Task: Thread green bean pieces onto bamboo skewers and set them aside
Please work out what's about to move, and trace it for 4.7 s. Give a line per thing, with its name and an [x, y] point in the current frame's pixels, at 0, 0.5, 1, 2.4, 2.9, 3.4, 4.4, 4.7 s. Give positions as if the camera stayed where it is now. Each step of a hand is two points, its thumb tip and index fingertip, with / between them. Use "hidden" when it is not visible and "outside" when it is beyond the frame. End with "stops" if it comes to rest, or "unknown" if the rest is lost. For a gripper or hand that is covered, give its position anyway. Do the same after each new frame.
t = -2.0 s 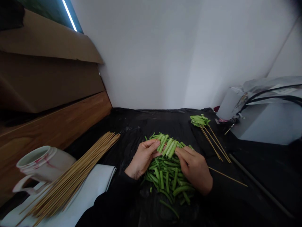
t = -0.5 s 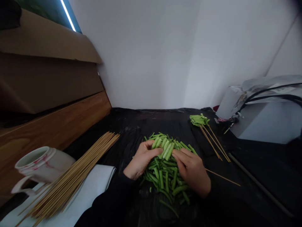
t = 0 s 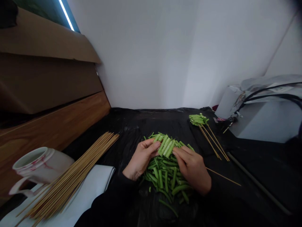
bamboo skewer loaded with green beans: [178, 153] [178, 153] [179, 153] [191, 141] [191, 147] [191, 140] [181, 145] [179, 147]
green bean piece: hidden hidden hidden hidden hidden hidden [162, 150] [150, 149]
left hand: [161, 142]/[164, 144] [163, 144]/[164, 144] [163, 143]/[162, 148] [164, 145]/[164, 144] [164, 145]/[164, 144] [164, 145]/[165, 145] [161, 145]/[159, 146] [147, 135]/[158, 142]
right hand: [177, 153]/[172, 157] [176, 153]/[172, 158] [177, 155]/[171, 156] [189, 142]/[187, 141] [189, 147]/[189, 149] [188, 139]/[188, 138] [178, 147]/[177, 149] [179, 148]/[177, 151]

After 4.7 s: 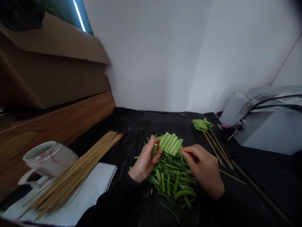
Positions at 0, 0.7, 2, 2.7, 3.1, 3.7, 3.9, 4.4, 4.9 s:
bamboo skewer loaded with green beans: [184, 151] [178, 144] [208, 131] stops
small bunch of bamboo skewers: hidden hidden hidden hidden hidden hidden hidden [107, 146] [121, 134]
green bean piece: [154, 150] [146, 140] [154, 146] [149, 145] [144, 150] [136, 158] stops
left hand: [153, 136]/[163, 143] [157, 137]/[153, 140] [156, 138]/[161, 137] [159, 144]/[159, 143] [149, 138]/[149, 139] [123, 141]/[123, 142] [109, 149]/[105, 149] [101, 150]/[104, 150] [113, 140]/[117, 139]
right hand: [185, 151]/[182, 154] [187, 149]/[183, 149] [215, 139]/[211, 134] [191, 146]/[187, 142] [191, 147]/[186, 143] [193, 146]/[188, 144] [193, 147]/[188, 144] [193, 146]/[188, 145] [194, 146]/[189, 141]

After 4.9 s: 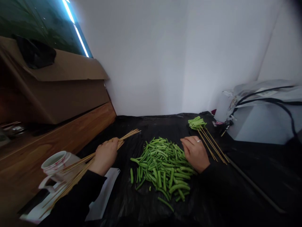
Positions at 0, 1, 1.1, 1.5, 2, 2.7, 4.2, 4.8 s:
small bunch of bamboo skewers: [120, 140] [187, 141] [186, 141] [185, 143] [173, 140] stops
single bamboo skewer: hidden hidden hidden hidden [179, 140] [183, 145] [179, 151] [179, 145]
green bean piece: hidden hidden hidden hidden hidden hidden [170, 152] [150, 138]
left hand: [114, 146]/[117, 144] [155, 144]/[157, 144] [157, 146]/[159, 146] [161, 151]/[162, 150] [156, 143]/[156, 141] [160, 151]/[160, 148] [170, 161]/[167, 154] [151, 139]/[152, 137]
right hand: [184, 144]/[180, 140] [193, 146]/[194, 146] [192, 146]/[193, 147] [192, 143]/[195, 147] [183, 143]/[181, 143] [182, 145]/[178, 144] [172, 154]/[174, 157] [178, 146]/[174, 143]

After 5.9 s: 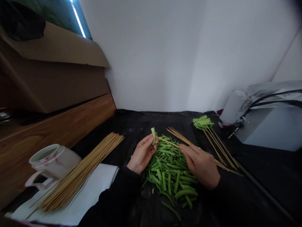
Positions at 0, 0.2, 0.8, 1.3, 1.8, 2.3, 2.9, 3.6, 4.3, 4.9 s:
single bamboo skewer: [184, 149] [184, 150] [184, 151] [184, 151] [183, 151] [183, 153] [182, 157] [182, 163] [186, 155] [185, 150]
green bean piece: [154, 136] [154, 136] [156, 136] [157, 137] [158, 137] [163, 140] [165, 144] [164, 158] [170, 145] [169, 139]
green bean piece: hidden hidden hidden hidden hidden hidden hidden hidden [169, 152] [156, 137]
left hand: [155, 138]/[156, 134] [155, 138]/[155, 135] [156, 139]/[156, 137] [157, 139]/[157, 138] [159, 141]/[159, 140] [162, 144]/[162, 144] [167, 150]/[166, 146] [165, 154]/[169, 144] [173, 157]/[171, 140] [156, 138]/[157, 139]
right hand: [184, 152]/[179, 146] [185, 152]/[179, 146] [185, 154]/[178, 151] [185, 154]/[178, 152] [184, 154]/[178, 153] [181, 155]/[178, 158] [179, 156]/[177, 161] [185, 171]/[182, 172] [181, 155]/[181, 157] [183, 150]/[180, 150]

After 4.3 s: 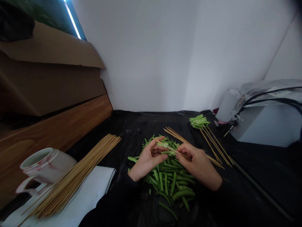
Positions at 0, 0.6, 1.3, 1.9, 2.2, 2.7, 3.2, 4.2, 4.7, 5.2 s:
single bamboo skewer: [182, 154] [181, 150] [179, 152] [179, 152] [181, 152] [181, 152] [180, 153] [177, 154] stops
green bean piece: [166, 146] [165, 140] [162, 144] [162, 144] [163, 143] [163, 143] [162, 144] [161, 145] [162, 142] [163, 143]
green bean piece: [165, 153] [152, 138] [152, 138] [152, 137] [152, 137] [153, 138] [155, 139] [156, 142] [157, 143] [152, 144]
left hand: [169, 158]/[167, 140] [152, 138]/[153, 139] [151, 140]/[152, 137] [152, 141]/[153, 137] [152, 141]/[152, 138] [154, 141]/[154, 139] [155, 142]/[154, 140] [160, 146]/[160, 144] [162, 146]/[162, 148] [163, 149]/[162, 149]
right hand: [177, 155]/[177, 157] [179, 150]/[176, 150] [177, 153]/[172, 154] [178, 153]/[173, 154] [179, 153]/[174, 153] [178, 154]/[174, 154] [178, 155]/[174, 155] [176, 156]/[172, 157] [176, 156]/[171, 155] [175, 157]/[172, 161]

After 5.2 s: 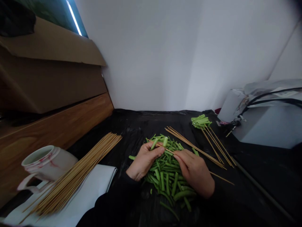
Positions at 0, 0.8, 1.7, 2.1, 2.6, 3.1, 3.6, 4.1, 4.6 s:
single bamboo skewer: [177, 156] [178, 154] [199, 141] [202, 144] [206, 154] [199, 149] [183, 156] [183, 154] [183, 152]
green bean piece: [165, 143] [166, 146] [193, 134] [195, 138] [193, 145] [188, 141] [174, 150] [174, 149] [177, 147]
green bean piece: [154, 144] [164, 146] [189, 133] [192, 137] [191, 144] [186, 140] [172, 150] [171, 148] [174, 145]
green bean piece: hidden hidden hidden hidden hidden hidden hidden [166, 148] [156, 141]
left hand: [166, 149]/[164, 148] [160, 141]/[164, 143] [163, 143]/[167, 144] [162, 142]/[167, 146] [163, 142]/[167, 147] [164, 144]/[167, 147] [174, 156]/[172, 153] [171, 152]/[169, 148] [159, 142]/[160, 140]
right hand: [177, 157]/[174, 161] [178, 156]/[173, 158] [193, 140]/[193, 143] [196, 143]/[199, 150] [195, 153]/[198, 153] [192, 148]/[189, 148] [175, 159]/[174, 157] [176, 157]/[174, 158] [182, 150]/[177, 151]

